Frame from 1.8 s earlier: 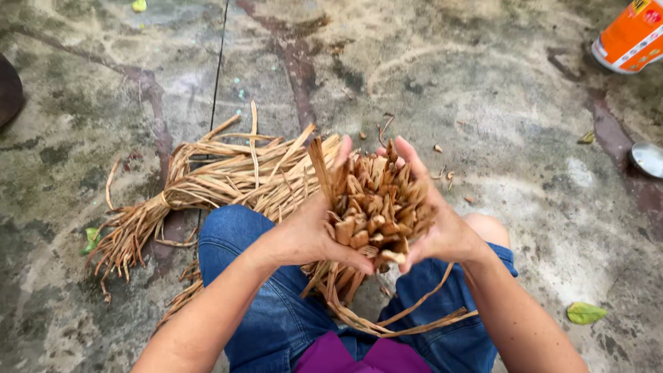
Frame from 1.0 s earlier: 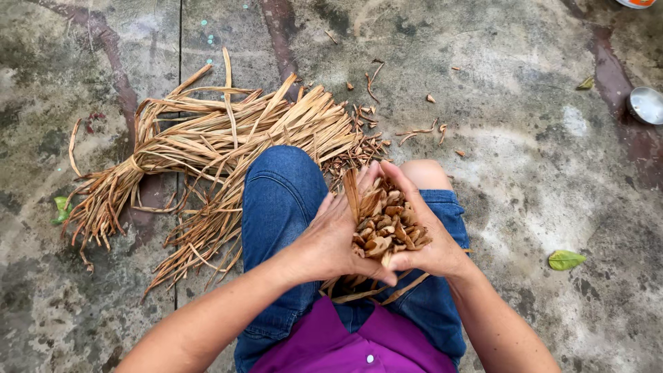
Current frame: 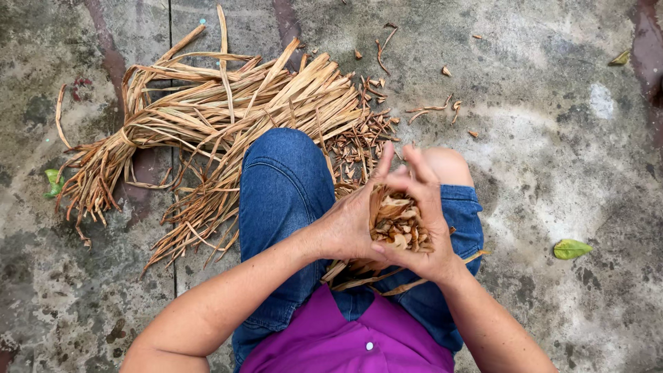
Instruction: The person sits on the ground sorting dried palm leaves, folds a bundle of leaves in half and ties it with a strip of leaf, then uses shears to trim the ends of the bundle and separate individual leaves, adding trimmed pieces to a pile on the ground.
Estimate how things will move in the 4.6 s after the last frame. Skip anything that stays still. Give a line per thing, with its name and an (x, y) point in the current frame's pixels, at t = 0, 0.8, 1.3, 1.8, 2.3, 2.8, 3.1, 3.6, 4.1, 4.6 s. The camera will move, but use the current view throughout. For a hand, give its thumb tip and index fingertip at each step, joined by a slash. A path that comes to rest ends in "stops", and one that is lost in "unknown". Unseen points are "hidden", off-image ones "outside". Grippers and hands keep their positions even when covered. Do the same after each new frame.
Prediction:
thick bundle of dried leaves: (396, 225) (338, 269) (365, 255) (405, 215) (272, 350) (272, 350) (272, 350) outside (265, 367) (260, 343)
dried leaf tying strip: hidden (303, 244) (336, 200) (362, 167) (382, 141) (282, 286) outside outside outside outside
left hand: (400, 262)/(390, 152) (354, 297)/(346, 224) (376, 286)/(361, 205) (407, 258)/(397, 153) (333, 107)/(366, 104) outside outside outside outside outside
right hand: (376, 246)/(391, 193) (294, 268)/(290, 238) unknown

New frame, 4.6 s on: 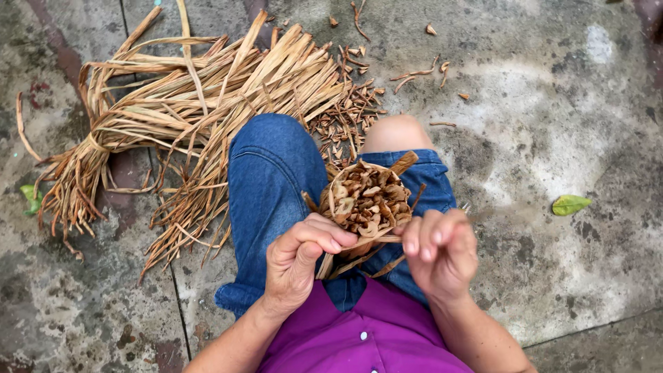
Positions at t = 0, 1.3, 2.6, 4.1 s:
thick bundle of dried leaves: (366, 204) (331, 256) (316, 256) (382, 197)
dried leaf tying strip: (368, 240) (293, 243) (275, 263) (351, 176)
left hand: (319, 253)/(338, 252) (276, 332)/(280, 343) (251, 248)/(269, 246) (299, 204)/(321, 214)
right hand: (464, 226)/(437, 241) (413, 234)/(395, 258) (353, 196)/(342, 209) (468, 127)/(466, 129)

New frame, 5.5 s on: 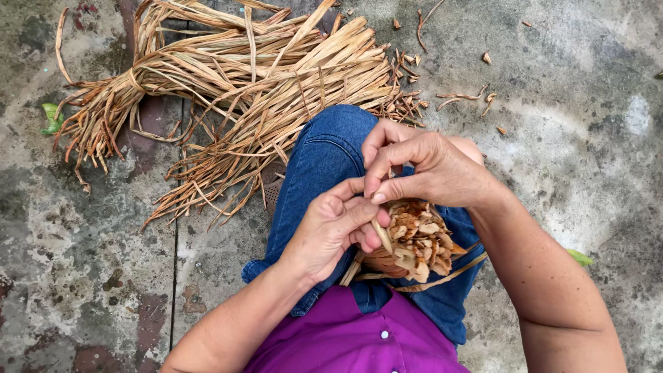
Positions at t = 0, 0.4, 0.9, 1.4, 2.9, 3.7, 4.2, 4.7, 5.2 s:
thick bundle of dried leaves: (411, 240) (414, 245) (417, 243) (413, 250) (423, 239) (387, 75) (458, 70) (446, 43) (303, 145)
dried leaf tying strip: (381, 234) (387, 239) (388, 233) (389, 236) (406, 222) (391, 34) hidden hidden hidden
left hand: (374, 204)/(383, 193) (385, 211)/(392, 213) (386, 193)/(395, 202) (394, 205)/(393, 197) (410, 214)/(406, 204) (482, 149)/(425, 59) (485, 159)/(426, 36) (449, 103)/(402, 51) unknown
right hand: (376, 204)/(373, 193) (372, 205)/(373, 195) (397, 194)/(389, 183) (410, 217)/(415, 206) (439, 188)/(433, 186) (604, 177)/(596, 127) (484, 138)/(490, 88) (490, 134)/(471, 54) (404, 184)/(406, 139)

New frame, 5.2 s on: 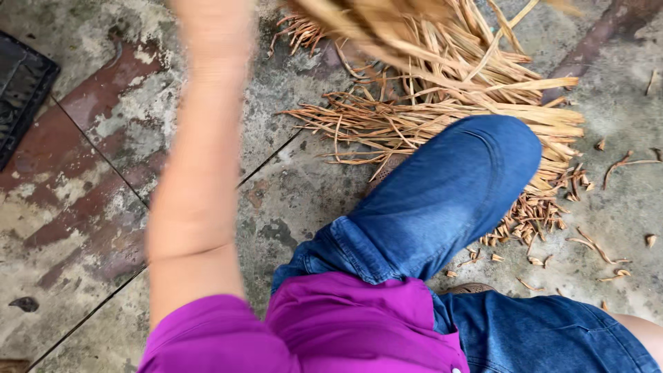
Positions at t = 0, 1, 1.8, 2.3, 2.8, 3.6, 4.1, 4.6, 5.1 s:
thick bundle of dried leaves: (424, 151) (180, 104) stops
loose sheaf of dried leaves: (456, 119) (456, 119) (468, 121) (437, 141) (393, 152) (382, 143) stops
metal shears: hidden hidden hidden hidden hidden outside (618, 252) (657, 323) (604, 291)
single dried leaf: hidden hidden hidden hidden (450, 171) (487, 169) (498, 169) (493, 283) (486, 263)
right hand: (528, 288)/(568, 244) (473, 309)/(508, 296) (457, 302)/(481, 298) (458, 329)/(477, 321) outside (639, 248)/(657, 234) (588, 248)/(609, 242) (593, 305)/(646, 300) (546, 280)/(607, 273)

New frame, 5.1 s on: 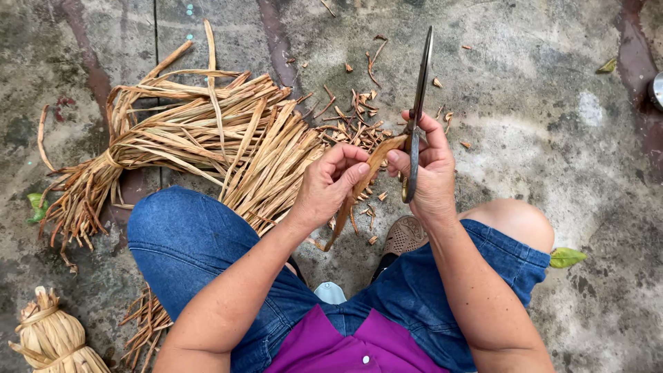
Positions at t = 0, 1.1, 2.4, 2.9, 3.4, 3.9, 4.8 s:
metal shears: (416, 122) (372, 162) (388, 126) (398, 117) (439, 130) (392, 173) (369, 179)
single dried leaf: (363, 181) (348, 182) (286, 230) (285, 214) (325, 183) (328, 181) (324, 175)
single dried leaf: hidden hidden (291, 129) (319, 104) (378, 176) (350, 192) (341, 200)
left hand: (372, 169)/(369, 157) (356, 144)/(356, 147) (288, 144)/(287, 138) (317, 119)/(315, 124) (356, 194)/(355, 175) (357, 177)/(352, 163) (350, 164)/(346, 161)
right hand: (387, 153)/(408, 111) (351, 192)/(376, 144) (376, 138)/(381, 124) (384, 131)/(393, 112) (403, 156)/(424, 123) (367, 194)/(385, 146) (346, 212)/(369, 162)

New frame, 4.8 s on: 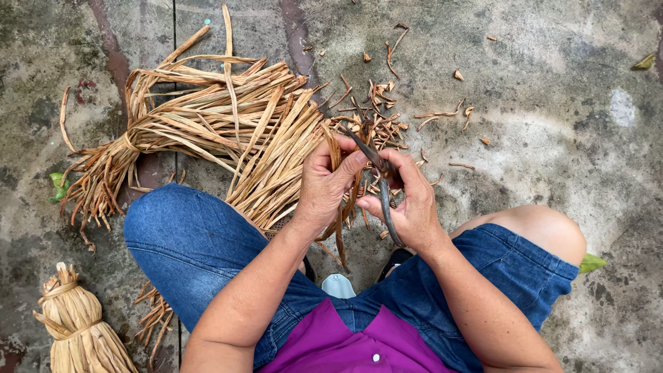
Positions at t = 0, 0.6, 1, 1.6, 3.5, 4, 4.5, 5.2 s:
metal shears: (381, 171) (414, 153) (438, 119) (432, 104) (516, 204) (539, 192) (523, 176) (516, 178)
single dried leaf: (336, 166) (317, 171) (319, 194) (339, 251) (313, 219) hidden hidden hidden
single dried leaf: (352, 192) (324, 185) (352, 200) (383, 250) (313, 207) hidden hidden hidden
left hand: (363, 155)/(358, 152) (320, 124)/(329, 123) (364, 220)/(381, 203) (431, 301)/(446, 289) (347, 140)/(354, 153) unknown
right hand: (356, 203)/(382, 154) (388, 167)/(397, 147) (431, 125)/(423, 120) (431, 106)/(420, 108) (526, 215)/(510, 204) (550, 204)/(530, 193) (535, 180)/(518, 175) (521, 173)/(507, 174)

